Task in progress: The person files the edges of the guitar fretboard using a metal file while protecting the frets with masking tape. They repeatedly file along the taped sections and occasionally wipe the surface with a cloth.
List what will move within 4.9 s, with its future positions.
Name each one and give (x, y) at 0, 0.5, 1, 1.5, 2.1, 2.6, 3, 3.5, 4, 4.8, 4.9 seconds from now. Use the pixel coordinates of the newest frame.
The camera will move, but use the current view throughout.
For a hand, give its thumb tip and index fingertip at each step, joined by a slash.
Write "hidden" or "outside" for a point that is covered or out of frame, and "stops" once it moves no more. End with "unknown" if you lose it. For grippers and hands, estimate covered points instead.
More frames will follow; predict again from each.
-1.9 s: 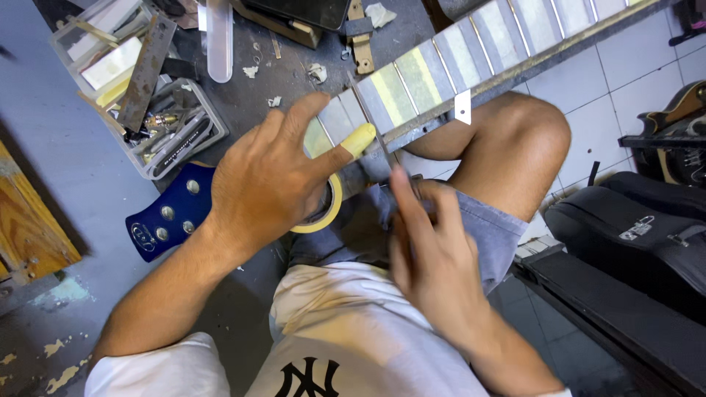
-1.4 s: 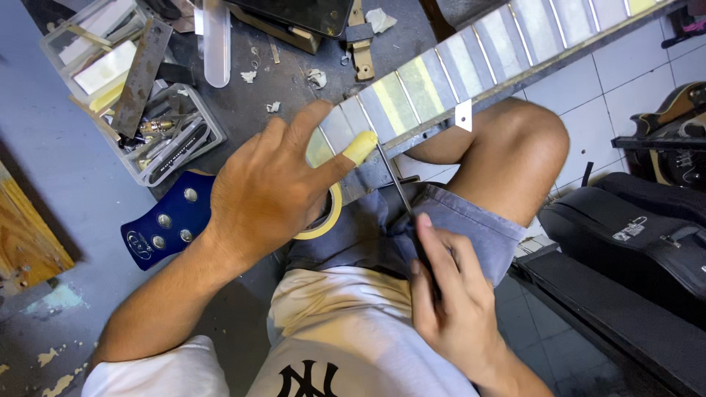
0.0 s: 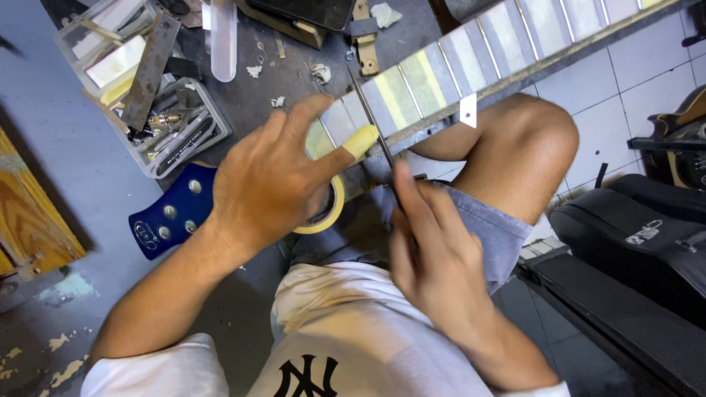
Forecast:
metal file with black and blue handle: (389, 161) (407, 198) (379, 138) (405, 196) (406, 206) (410, 206) (391, 184) (393, 179) (410, 211) (433, 147) (454, 171)
left hand: (325, 147)/(351, 143) (330, 148)/(356, 142) (336, 157)/(347, 151) (321, 151)/(357, 140) (323, 150)/(361, 139) (314, 157)/(358, 145) (319, 155)/(351, 148) (309, 152)/(362, 137) (330, 145)/(356, 138) (341, 148)/(341, 132) (346, 160)/(340, 126)
right hand: (405, 219)/(402, 168) (419, 250)/(418, 209) (380, 204)/(388, 140) (420, 244)/(417, 204) (418, 251)/(418, 216) (420, 250)/(422, 214) (403, 236)/(400, 196) (406, 249)/(397, 194) (424, 268)/(407, 223) (439, 207)/(445, 165) (460, 223)/(475, 184)

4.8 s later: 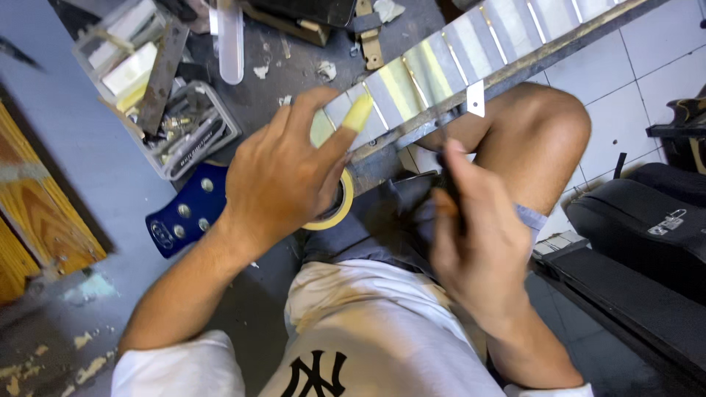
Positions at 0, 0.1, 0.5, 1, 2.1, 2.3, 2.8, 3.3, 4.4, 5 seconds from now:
metal file with black and blue handle: (440, 135) (463, 159) (423, 190) (410, 154) (415, 154) (426, 169) (403, 156) (415, 168) (412, 167) (462, 142)
left hand: (348, 140)/(347, 123) (354, 152)/(346, 118) (324, 167)/(347, 161) (327, 158)/(341, 155) (331, 142)/(363, 134) (323, 149)/(357, 145) (326, 162)/(355, 153) (338, 159)/(328, 98) (322, 158)/(341, 157) (318, 166)/(343, 156)
right hand: (448, 195)/(453, 152) (470, 212)/(485, 170) (436, 241)/(439, 206) (423, 206)/(421, 164) (430, 202)/(435, 154) (448, 217)/(449, 172) (426, 202)/(423, 154) (437, 212)/(438, 166) (441, 209)/(430, 166) (450, 194)/(500, 131)

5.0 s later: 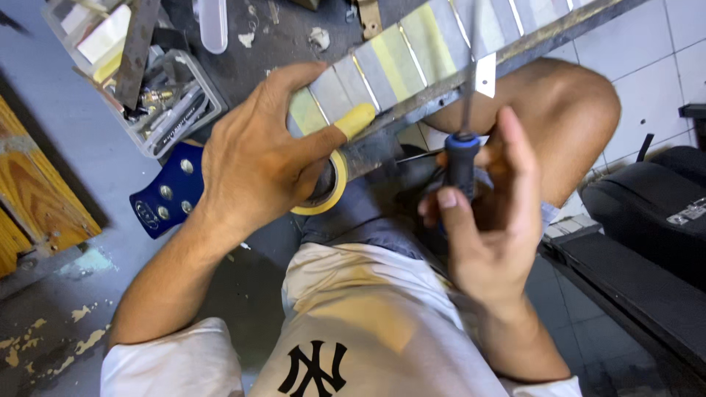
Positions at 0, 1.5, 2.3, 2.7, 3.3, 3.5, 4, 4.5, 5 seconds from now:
metal file with black and blue handle: (464, 128) (466, 97) (468, 95) (470, 87) (466, 99) (465, 103) (468, 114) (467, 116) (461, 112)
left hand: (307, 151)/(332, 140) (312, 125)/(342, 118) (310, 128)/(342, 117) (315, 127)/(342, 114) (320, 122)/(340, 118) (320, 119)/(338, 116) (324, 121)/(341, 113) (326, 116)/(343, 105) (324, 114)/(332, 118)
right hand: (448, 186)/(509, 116) (406, 97)/(412, 111) (405, 100)/(413, 114) (404, 98)/(420, 114) (399, 107)/(402, 115) (396, 107)/(401, 117) (405, 109)/(408, 123) (407, 110)/(409, 120) (396, 107)/(401, 108)

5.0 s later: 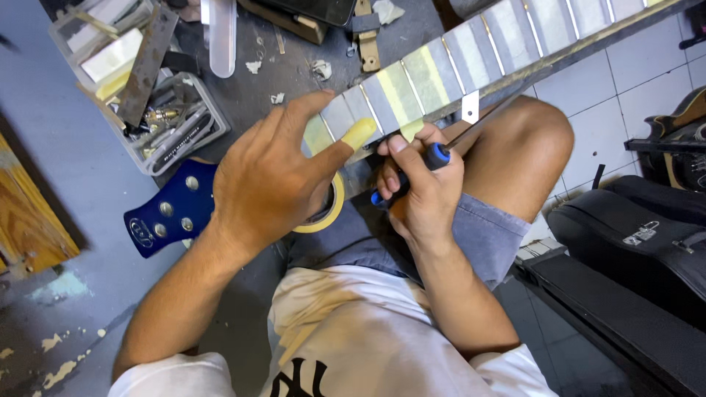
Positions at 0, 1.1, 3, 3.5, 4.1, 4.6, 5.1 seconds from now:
metal file with black and blue handle: (452, 144) (457, 160) hidden hidden (657, 126) (573, 183) (526, 204)
yellow masking tape strip: (402, 97) (403, 104) hidden hidden (643, 14) (467, 121) (416, 222)
white masking tape strip: (381, 106) (381, 106) hidden hidden outside (466, 151) (390, 229)
left hand: (334, 142)/(341, 146) (339, 144)/(350, 140) (338, 167)/(339, 156) (303, 132)/(323, 82) (399, 184)/(362, 94) (450, 231)/(429, 190) (407, 237)/(402, 222)
right hand: (396, 139)/(400, 139) (421, 160)/(421, 163) unknown

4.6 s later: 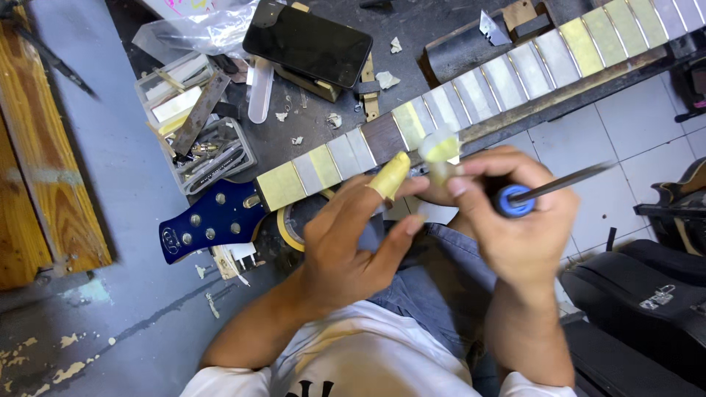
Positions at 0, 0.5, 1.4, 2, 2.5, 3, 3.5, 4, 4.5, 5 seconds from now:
metal file with black and blue handle: (523, 196) (484, 209) (556, 134) (558, 157) (461, 268) (447, 271) (467, 208) (463, 183) (459, 170) (460, 171)
yellow masking tape strip: (442, 150) (398, 225) (469, 135) (469, 155) (402, 202) (392, 209) (395, 216) (387, 159) (389, 142) (389, 141)
white masking tape strip: (437, 168) (372, 219) (327, 217) (288, 171) (297, 174) stops
left hand: (418, 219)/(402, 188) (387, 228)/(384, 217) (324, 259)/(325, 251) (309, 203)/(299, 209) (381, 259)/(379, 222) (381, 227)/(359, 196) (366, 223)/(362, 195) (381, 138)/(384, 93) (388, 107)/(385, 72) (388, 109)/(389, 71)
right hand: (451, 177)/(462, 171) (405, 236)/(415, 213) (491, 136)/(503, 125) (485, 153)/(503, 143) (421, 212)/(431, 214) (401, 233)/(416, 221) (406, 211)/(427, 179) (407, 171)/(422, 159) (410, 155)/(425, 156) (409, 158)/(426, 156)

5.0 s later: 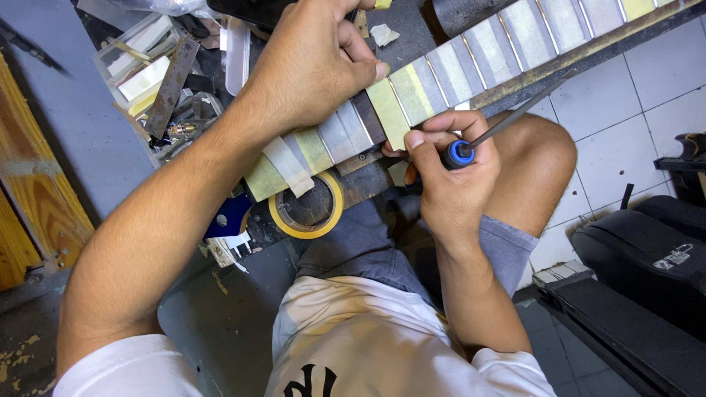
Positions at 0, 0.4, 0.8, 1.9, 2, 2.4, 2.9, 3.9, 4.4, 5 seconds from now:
metal file with black and blue handle: (472, 146) (473, 146) (472, 148) (501, 191) (501, 193) (505, 194) (498, 192) (430, 202) (484, 162) (446, 146)
white masking tape strip: (288, 165) (288, 165) (288, 165) (288, 165) (288, 165) (288, 165) (282, 167) (336, 227) (378, 165) (373, 119)
left hand: (385, 73)/(386, 23) (385, 73)/(387, 27) (388, 73)/(387, 26) (393, 122)/(409, 62) (388, 124)/(409, 55) (404, 115)/(400, 24) (311, 163)/(288, 54) (355, 202)/(371, 131) (352, 167)/(360, 83) (367, 81)/(359, 31)
right hand: (412, 131)/(432, 128) (412, 132)/(433, 131) (413, 133)/(436, 137) (448, 170)/(465, 176) (450, 172)/(467, 177) (455, 172)/(470, 177) (446, 171)/(461, 177) (353, 202)/(377, 163) (409, 161)/(428, 137) (392, 138)/(411, 119)

